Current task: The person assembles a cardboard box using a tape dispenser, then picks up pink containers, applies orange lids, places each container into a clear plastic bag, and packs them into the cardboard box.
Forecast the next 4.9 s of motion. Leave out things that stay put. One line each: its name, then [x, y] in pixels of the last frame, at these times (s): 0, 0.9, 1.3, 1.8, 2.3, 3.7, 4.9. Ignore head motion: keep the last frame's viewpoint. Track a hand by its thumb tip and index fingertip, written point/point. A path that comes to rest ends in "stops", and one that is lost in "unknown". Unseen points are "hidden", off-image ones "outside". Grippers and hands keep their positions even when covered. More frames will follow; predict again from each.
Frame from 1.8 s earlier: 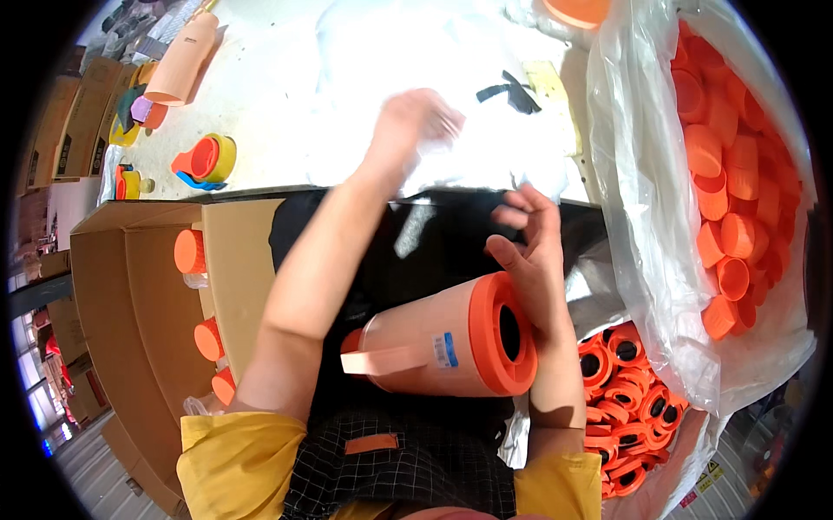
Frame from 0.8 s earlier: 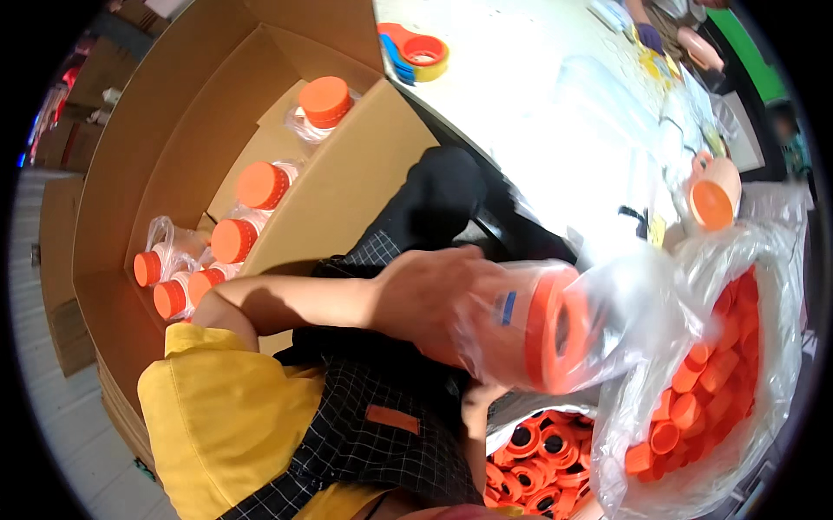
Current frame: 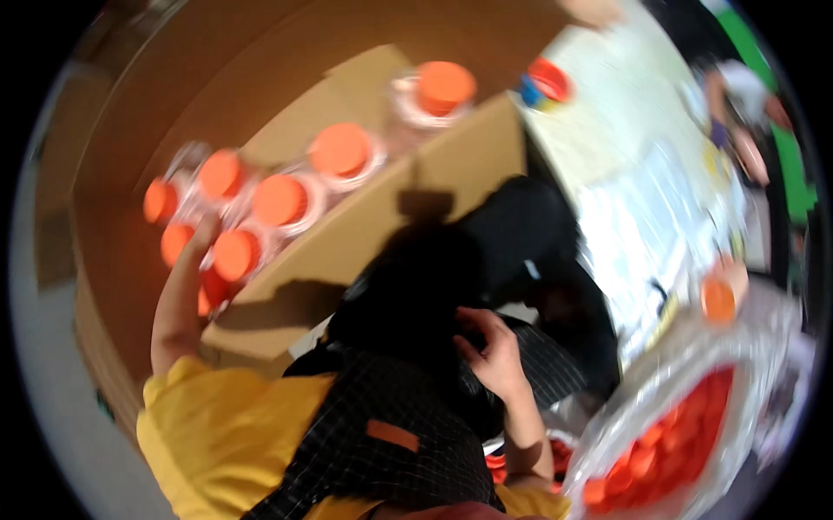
pink jug with orange cap and base: [221, 185] [232, 178] [242, 172] stops
pink jug with handle: [592, 10] [592, 10] [612, 31] [665, 313] [565, 352] [568, 344] [602, 329]
orange cup-shaped cap: hidden hidden hidden hidden hidden [662, 425] [585, 384]
left hand: [221, 207]/[222, 217] [617, 57]/[576, 22] [615, 26]/[602, 25] [641, 263]/[634, 268] [561, 291]/[557, 289] [557, 285]/[564, 285] [585, 248]/[590, 242]
right hand: [462, 341]/[463, 310] [604, 288]/[613, 278] [576, 287]/[581, 280] [670, 395]/[678, 356] [630, 441]/[635, 440] [644, 425]/[654, 439] [609, 414]/[618, 385]

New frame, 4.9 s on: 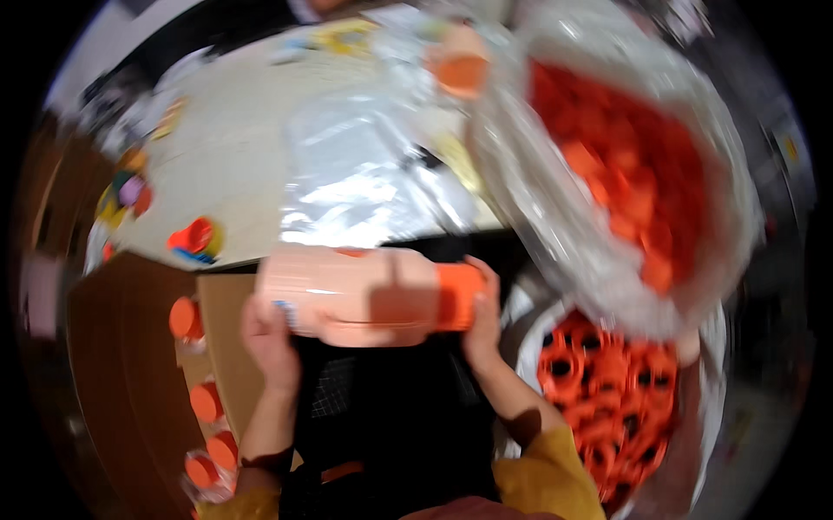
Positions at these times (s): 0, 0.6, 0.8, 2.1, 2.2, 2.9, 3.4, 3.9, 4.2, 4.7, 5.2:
pink jug with handle: [351, 296] [412, 348] [401, 342] [400, 356] [406, 354] [404, 363] [398, 355] [398, 355] [425, 357] [325, 325] [196, 436]
orange cup-shaped cap: [457, 296] [348, 409] [348, 407] hidden hidden [345, 377] [341, 386] [341, 386] [343, 394] [348, 408] [183, 435]
orange ring lid with black center: hidden hidden [564, 363] [432, 309] [462, 325] [460, 334] [452, 326] [452, 326] [443, 337] [290, 268] hidden
clear plastic bag: hidden hidden hidden hidden hidden [365, 195] [399, 214] [435, 257] [439, 277] [305, 254] [206, 437]
left hand: [269, 301]/[271, 289] [392, 372]/[398, 308] [377, 350]/[376, 319] [381, 390]/[371, 347] [389, 401]/[388, 363] [377, 203]/[373, 212] [422, 250]/[420, 254] [382, 283]/[379, 272] [399, 368]/[394, 333] [301, 394]/[285, 378] [199, 447]/[207, 443]
right hand: [475, 295]/[465, 261] [564, 367]/[584, 373] [565, 366]/[578, 369] [446, 332]/[441, 306] [467, 304]/[460, 286] [431, 295]/[425, 279] [426, 253]/[430, 250] [495, 254]/[494, 252] [464, 314]/[462, 310] [365, 404]/[348, 364] [255, 459]/[230, 450]

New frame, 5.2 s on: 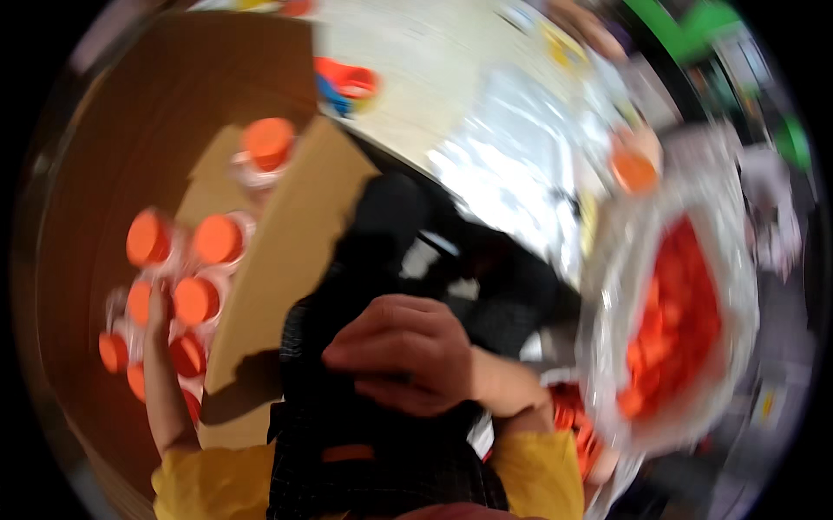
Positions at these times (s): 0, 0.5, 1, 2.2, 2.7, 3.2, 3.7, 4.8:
pink jug with handle: [596, 472] [596, 472] [596, 472] [572, 476] [516, 365] [478, 208] [512, 296] [516, 295]
left hand: [154, 263]/[165, 263] [187, 234]/[173, 219] [439, 235]/[460, 219] [518, 369]/[541, 361] [474, 300]/[472, 289] [393, 170]/[401, 170] [440, 232]/[445, 236] [443, 234]/[451, 240]
right hand: [361, 385]/[341, 362] [554, 307]/[567, 293] [564, 458]/[567, 463] [574, 498]/[577, 495] [562, 404]/[577, 398] [535, 431]/[539, 427] [535, 462]/[539, 462] [512, 375]/[542, 364]

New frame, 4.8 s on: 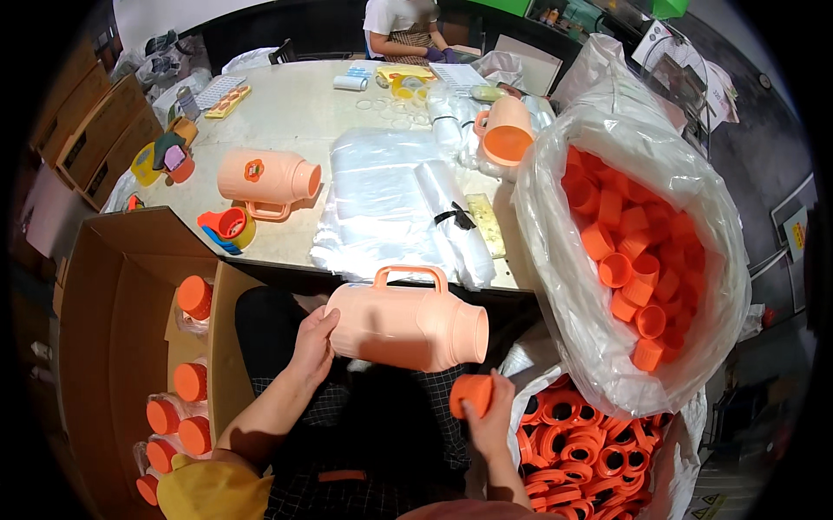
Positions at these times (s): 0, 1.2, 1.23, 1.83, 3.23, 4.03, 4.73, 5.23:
pink jug with handle: [406, 326] [410, 375] [411, 372] [391, 362] [401, 392] [393, 393] [396, 386] [396, 386]
orange cup-shaped cap: [471, 395] [336, 413] [335, 412] [333, 415] hidden [328, 401] [329, 411] [329, 411]
clear plastic bag: hidden hidden hidden hidden hidden [380, 224] [421, 255] [436, 279]
left hand: [335, 308]/[346, 309] [392, 365]/[406, 320] [383, 373]/[397, 323] [354, 356]/[360, 337] [370, 397]/[370, 367] [420, 254]/[415, 253] [452, 283]/[455, 292] [434, 297]/[441, 311]
right hand: [474, 397]/[505, 371] [556, 416]/[570, 404] [555, 415]/[572, 401] [544, 436]/[560, 423] [481, 378]/[457, 359] [444, 341]/[425, 340] [447, 295]/[448, 288] [446, 315]/[453, 296]

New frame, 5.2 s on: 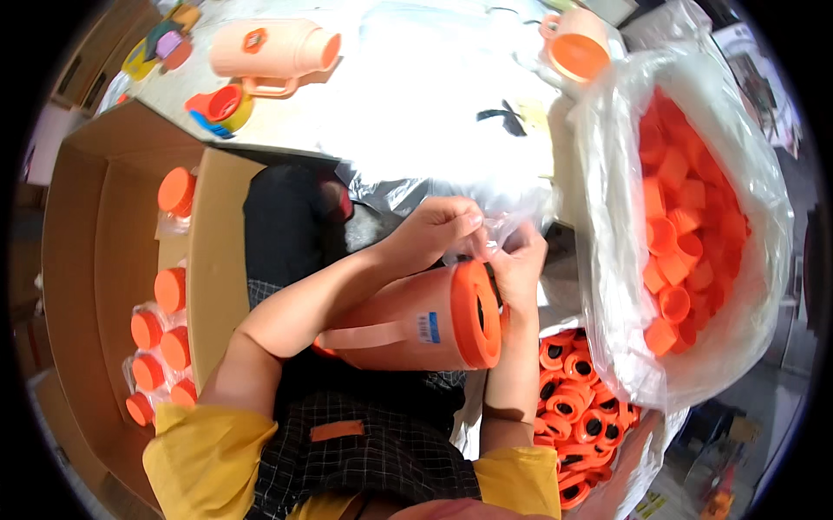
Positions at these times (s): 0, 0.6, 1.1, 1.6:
pink jug with handle: [406, 321] [434, 324] [240, 215] [177, 260]
orange cup-shaped cap: [320, 346] [291, 354] [264, 360] [158, 257]
orange ring lid with black center: [478, 313] [485, 300] [184, 123] hidden
clear plastic bag: [488, 201] [490, 235] [182, 157] [183, 258]
left hand: [477, 221]/[480, 239] [435, 349]/[432, 306] [225, 304]/[202, 277] [181, 292]/[184, 300]
right hand: [481, 240]/[494, 220] [487, 301]/[500, 288] [304, 350]/[290, 289] [354, 228]/[345, 195]

